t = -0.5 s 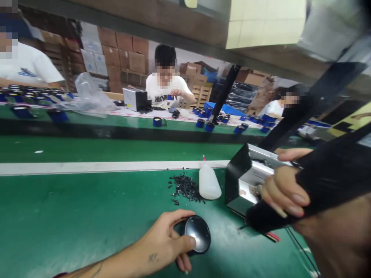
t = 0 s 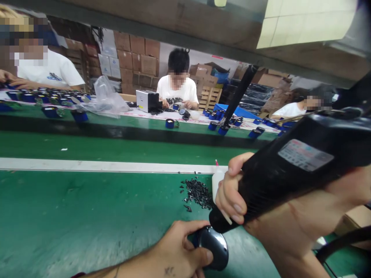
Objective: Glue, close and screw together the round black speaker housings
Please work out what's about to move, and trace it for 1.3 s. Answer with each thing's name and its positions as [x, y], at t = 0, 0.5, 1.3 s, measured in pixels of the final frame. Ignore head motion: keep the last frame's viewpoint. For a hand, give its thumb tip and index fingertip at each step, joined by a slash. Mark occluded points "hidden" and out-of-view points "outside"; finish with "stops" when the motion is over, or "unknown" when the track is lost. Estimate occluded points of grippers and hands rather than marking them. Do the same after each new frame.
left hand: [217, 254]/[203, 224] [212, 256]/[203, 226] [211, 259]/[202, 226]

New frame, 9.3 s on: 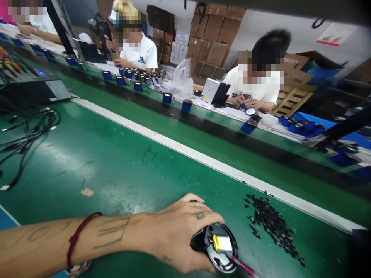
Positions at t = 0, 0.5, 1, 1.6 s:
round black speaker housing: [221, 248] [221, 246] [230, 246] [236, 255]
white glue bottle with red nozzle: hidden hidden outside [364, 276]
left hand: [219, 272]/[233, 233] [218, 277]/[232, 233] [213, 271]/[237, 226] [213, 226]/[220, 197]

